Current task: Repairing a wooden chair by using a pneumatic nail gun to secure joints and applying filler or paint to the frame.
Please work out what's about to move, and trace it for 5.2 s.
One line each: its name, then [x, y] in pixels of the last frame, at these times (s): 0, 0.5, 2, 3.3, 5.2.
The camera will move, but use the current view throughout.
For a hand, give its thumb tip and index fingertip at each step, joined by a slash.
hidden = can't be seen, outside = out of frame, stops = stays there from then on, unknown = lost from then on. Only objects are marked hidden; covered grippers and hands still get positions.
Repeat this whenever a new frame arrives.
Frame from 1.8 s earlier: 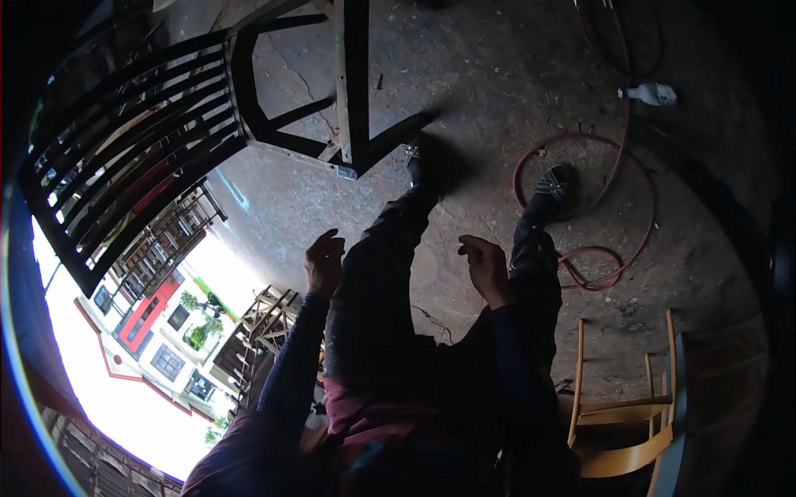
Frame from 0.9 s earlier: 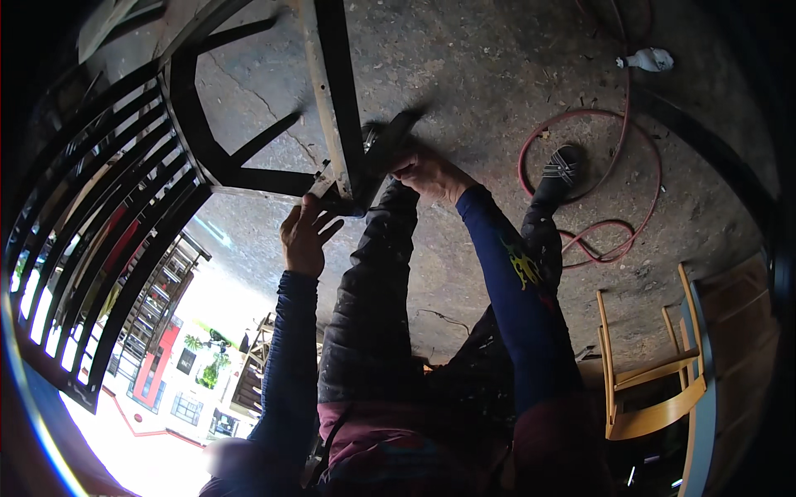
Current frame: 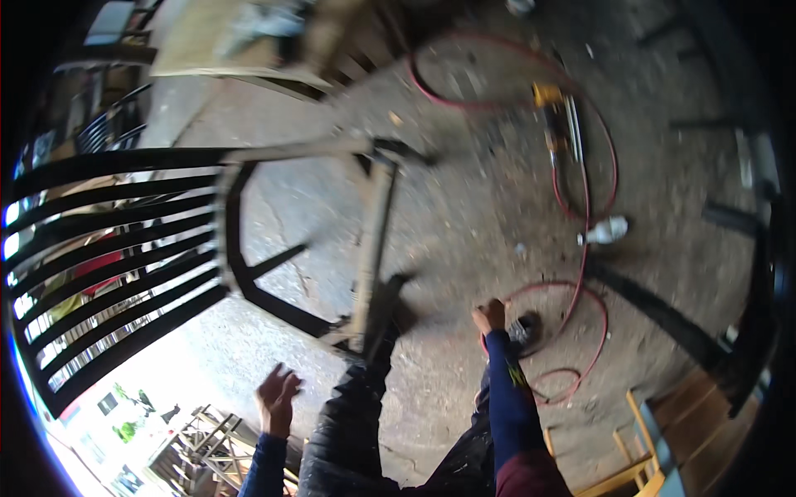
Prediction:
black slat-back wooden chair: [231, 230] [228, 238] [138, 12] hidden hidden
white glue bottle: [606, 231] [606, 231] [606, 231] [606, 231] [597, 273]
right hand: [478, 303]/[482, 304] [422, 208]/[399, 216] unknown

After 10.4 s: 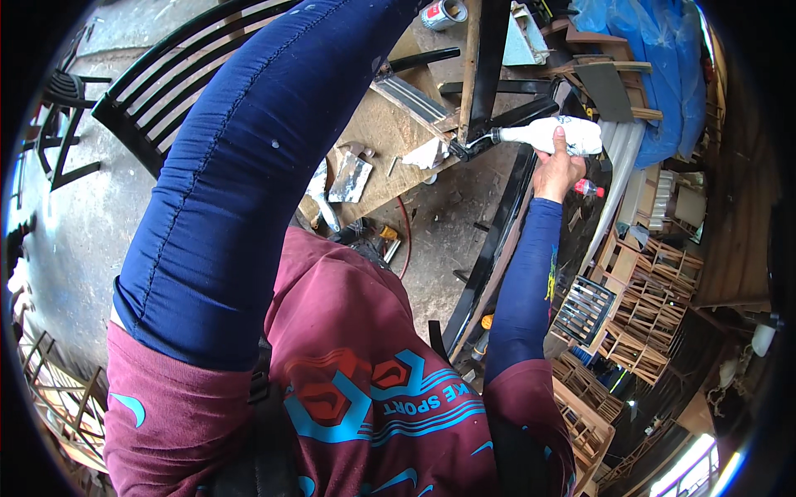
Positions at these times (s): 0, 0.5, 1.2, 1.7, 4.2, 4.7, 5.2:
black slat-back wooden chair: [391, 88] [391, 88] [393, 91] [385, 84] [419, 80] [422, 87] [419, 97]
white glue bottle: [552, 135] [559, 141] [547, 154] [492, 170] [566, 205] stops
flat rectangular metal scraper: [350, 178] [350, 178] [350, 178] [350, 178] [350, 178] [350, 178] [478, 198]
left hand: outside outside outside outside outside outside [527, 10]/outside
right hand: [557, 128]/[566, 127] [565, 133]/[575, 131] [550, 148]/[560, 144] [500, 177]/[496, 164] [585, 223]/[589, 217] [332, 183]/[363, 175] [468, 211]/[469, 192]

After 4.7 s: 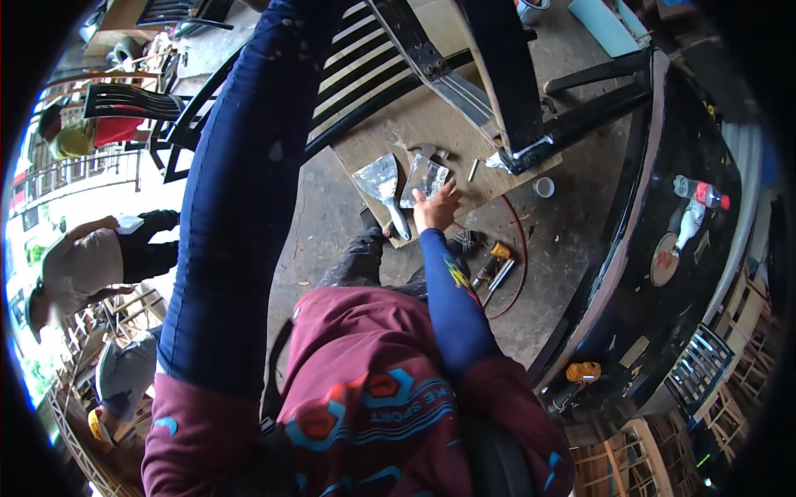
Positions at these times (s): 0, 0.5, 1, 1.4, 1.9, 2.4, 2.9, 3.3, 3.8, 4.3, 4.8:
black slat-back wooden chair: [423, 62] [405, 72] [352, 30] [358, 44] [361, 44] [359, 40] [409, 64] [416, 51] [426, 58] [424, 62] [420, 61]
flat rectangular metal scraper: [424, 180] [543, 202] [560, 154] [535, 172] [545, 168] [557, 163] [616, 189] [568, 114] [577, 141] [570, 147] [579, 138]
right hand: [419, 191]/[454, 183] [540, 223]/[544, 198] [599, 182]/[573, 156] [573, 206]/[552, 174] [582, 203]/[559, 171] [588, 201]/[573, 169] [635, 215]/[636, 191] [609, 131]/[560, 104] [602, 148]/[563, 141] [604, 147]/[558, 136] [609, 147]/[566, 133]

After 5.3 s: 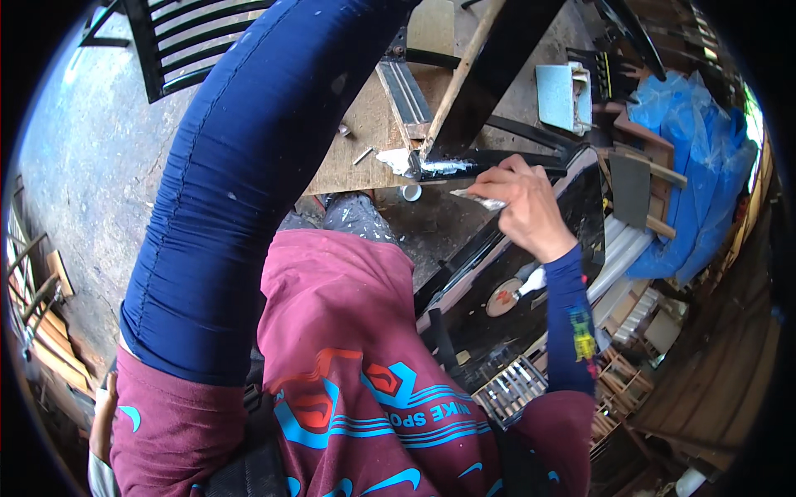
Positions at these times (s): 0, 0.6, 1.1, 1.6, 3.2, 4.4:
black slat-back wooden chair: [398, 68] [404, 103] [359, 20] [402, 81] [361, 32] [395, 70]
flat rectangular metal scraper: [480, 199] [482, 176] [430, 183] [498, 178] [468, 223] [511, 168]
right hand: [509, 200]/[478, 187] [498, 184]/[477, 169] [444, 196]/[448, 195] [504, 203]/[478, 164] [458, 203]/[463, 200] [501, 197]/[477, 167]

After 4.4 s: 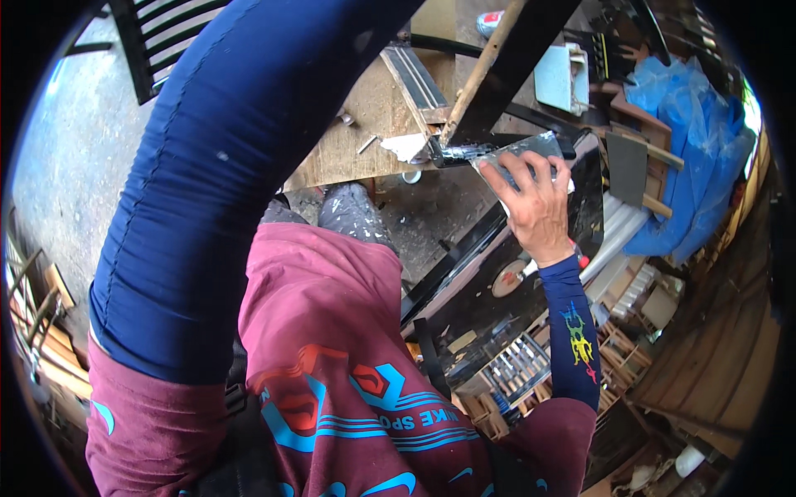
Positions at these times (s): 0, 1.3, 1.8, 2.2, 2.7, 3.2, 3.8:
black slat-back wooden chair: [404, 62] outside outside [475, 1] [485, 46] [500, 90] [384, 31]
flat rectangular metal scraper: [522, 162] [500, 62] [509, 69] [524, 73] [514, 162] [459, 203] hidden
right hand: [512, 189]/[489, 160] [490, 115]/[471, 108] [505, 117]/[484, 108] [518, 115]/[497, 106] [528, 177]/[512, 141] [472, 210]/[461, 188] [435, 204]/[437, 204]

